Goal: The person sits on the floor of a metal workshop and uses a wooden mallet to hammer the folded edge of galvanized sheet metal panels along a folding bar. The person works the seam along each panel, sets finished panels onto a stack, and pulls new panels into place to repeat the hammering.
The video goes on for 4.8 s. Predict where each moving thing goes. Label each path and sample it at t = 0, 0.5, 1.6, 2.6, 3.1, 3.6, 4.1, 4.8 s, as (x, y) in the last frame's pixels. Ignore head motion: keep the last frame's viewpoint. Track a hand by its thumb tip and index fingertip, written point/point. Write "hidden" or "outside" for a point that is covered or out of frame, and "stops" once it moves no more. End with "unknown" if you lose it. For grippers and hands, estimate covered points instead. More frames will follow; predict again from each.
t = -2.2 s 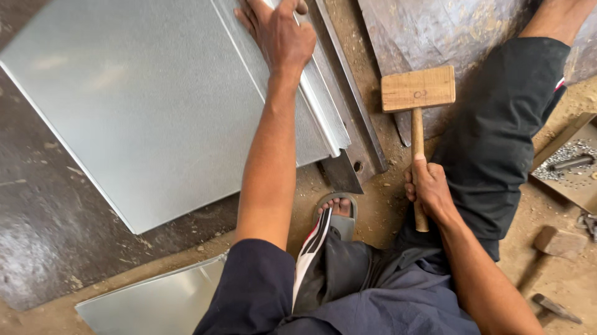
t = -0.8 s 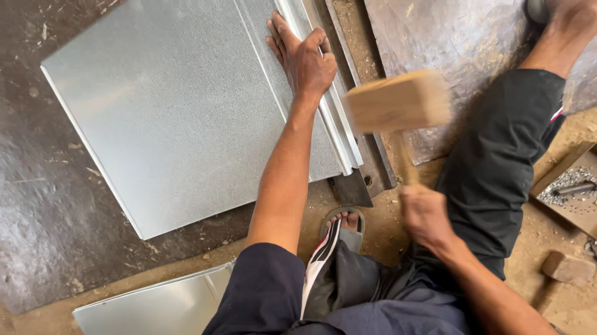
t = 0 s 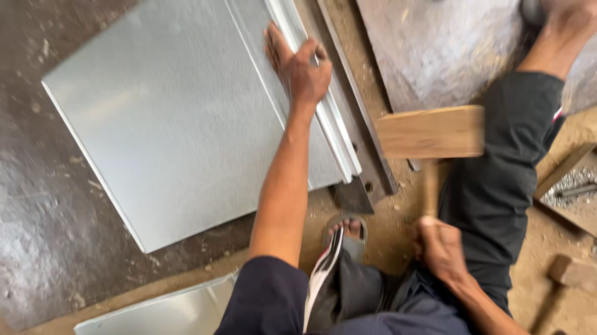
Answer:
wooden mallet: (431, 149) (522, 147) (388, 116) outside outside outside outside (330, 2)
galvanized sheet metal panel: (196, 102) (190, 112) (195, 123) (199, 124) (200, 124) (201, 124) (203, 122) (198, 124)
left hand: (320, 52)/(318, 48) (324, 57)/(322, 56) (314, 29)/outside (309, 39)/(314, 33) (310, 44)/(315, 40) (308, 44)/(314, 38) (309, 45)/(315, 33) (276, 37)/(272, 14)
right hand: (439, 220)/(427, 236) (453, 214)/(434, 228) (399, 169)/(402, 192) outside/(341, 3) (378, 34)/(374, 62) outside/(364, 9) outside/(352, 10) (373, 70)/(374, 100)

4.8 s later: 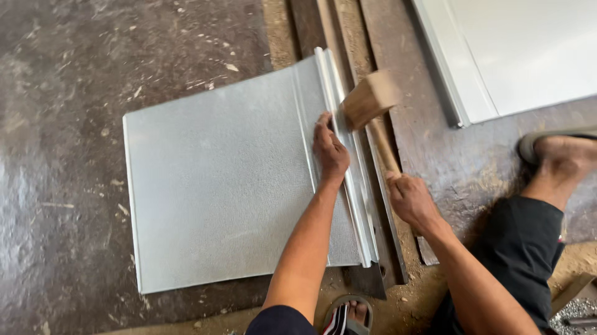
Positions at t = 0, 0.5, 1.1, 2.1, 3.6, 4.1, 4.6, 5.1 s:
wooden mallet: (375, 116) (413, 173) (437, 211) (445, 96) (401, 205) (415, 243) (434, 268) (427, 247)
galvanized sheet metal panel: (243, 181) (239, 174) (245, 174) (243, 182) (244, 170) (235, 176) (236, 177) (231, 176)
left hand: (326, 130)/(327, 114) (327, 133)/(333, 118) (328, 130)/(332, 115) (328, 134)/(331, 115) (344, 168)/(341, 148) (342, 168)/(341, 149) (346, 167)/(343, 149) (341, 127)/(333, 105)
right hand: (402, 172)/(399, 195) (424, 234)/(415, 251) (426, 276)/(416, 293) (408, 158)/(398, 177) (431, 261)/(419, 272) (438, 306)/(429, 327) (440, 334)/outside (444, 307)/(436, 330)

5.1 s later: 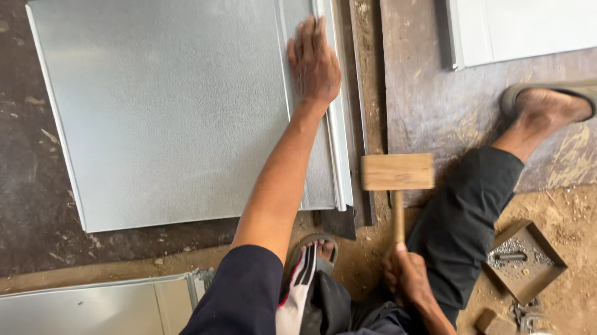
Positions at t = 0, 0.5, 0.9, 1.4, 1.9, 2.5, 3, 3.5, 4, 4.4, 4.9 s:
wooden mallet: (397, 189) (415, 137) (419, 100) (397, 52) (366, 7) outside (470, 32) (441, 152) stops
galvanized sheet metal panel: (191, 98) (191, 103) (192, 100) (191, 104) (188, 106) (194, 108) (196, 108) (211, 124) (251, 122) (311, 126) outside
left hand: (328, 50)/(322, 18) (325, 47)/(319, 20) (327, 46)/(321, 18) (326, 45)/(321, 16) (325, 47)/(320, 17) (325, 44)/(320, 16) (328, 41)/(319, 13) (361, 116)/(373, 85) (144, 143)/(95, 142) (143, 136)/(141, 148) (379, 87)/(377, 78)
right hand: (405, 243)/(394, 262) (407, 189)/(392, 206) (396, 161)/(388, 175) (392, 117)/(386, 132) (394, 69)/(386, 82) (388, 38)/(383, 52) (433, 89)/(415, 109) (422, 205)/(418, 199) (355, 160)/(375, 165) (417, 171)/(429, 175) outside

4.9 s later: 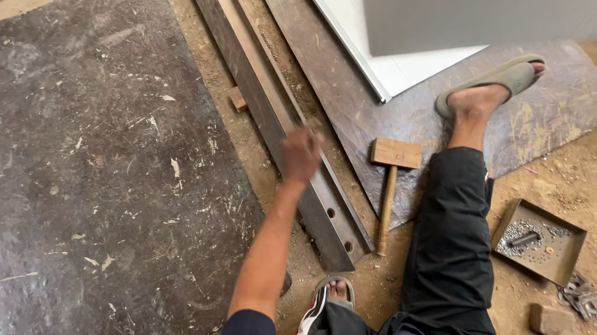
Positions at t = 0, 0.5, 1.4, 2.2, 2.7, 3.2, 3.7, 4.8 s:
galvanized sheet metal panel: (480, 20) (412, 26) (405, 18) stops
galvanized sheet metal panel: outside outside outside outside outside outside outside (67, 249)
left hand: (319, 137)/(317, 131) (338, 174)/(340, 169) (336, 176)/(339, 166) outside outside outside outside (292, 297)/(279, 311)
right hand: (445, 51)/(463, 43) (426, 53)/(427, 38) (356, 124)/(363, 121) (312, 276)/(313, 269) (325, 272)/(326, 268) (324, 268)/(324, 264) (325, 267)/(324, 262) (257, 279)/(252, 263)

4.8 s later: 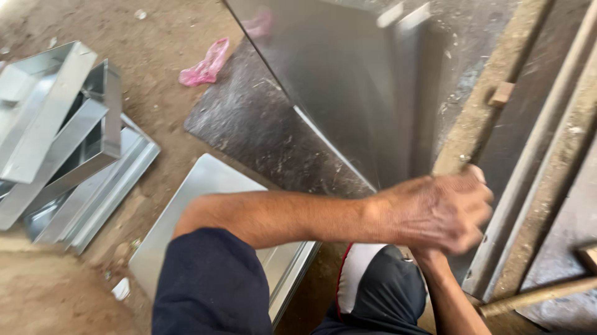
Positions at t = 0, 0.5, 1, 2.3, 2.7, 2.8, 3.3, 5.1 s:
wooden mallet: (569, 287) (569, 287) (569, 287) (585, 157) outside outside (552, 223) (525, 288)
galvanized sheet metal panel: (345, 84) (459, 149) (441, 147) (421, 139) (429, 134) (427, 134) (432, 128) hidden
left hand: (455, 222)/(439, 218) (417, 247)/(422, 243) (377, 199)/(377, 201) (518, 173)/(523, 151) (518, 172)/(526, 151) (518, 172)/(525, 152) (510, 176)/(522, 157) unknown
right hand: (395, 210)/(406, 198) (517, 237)/(529, 246) (489, 245)/(491, 266) (569, 200)/(543, 219) outside/(566, 189) (591, 164)/(564, 182) (535, 277)/(518, 296) (487, 330)/outside

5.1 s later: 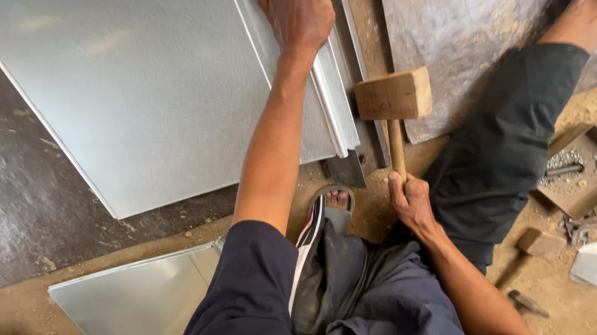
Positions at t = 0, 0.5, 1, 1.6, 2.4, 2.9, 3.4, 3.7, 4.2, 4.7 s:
wooden mallet: (394, 114) (434, 136) (528, 211) (520, 78) (459, 151) (400, 102) (379, 61) (379, 58) outside outside
galvanized sheet metal panel: hidden hidden (163, 65) (162, 58) (166, 63) (169, 65) (173, 80) (174, 77) (177, 73) (175, 72)
right hand: (394, 176)/(395, 194) (416, 202)/(408, 213) (434, 217)/(419, 223) (442, 181)/(424, 189) (416, 207)/(408, 222) (402, 163)/(399, 185) (388, 118)/(389, 145) (388, 113)/(387, 140) outside outside

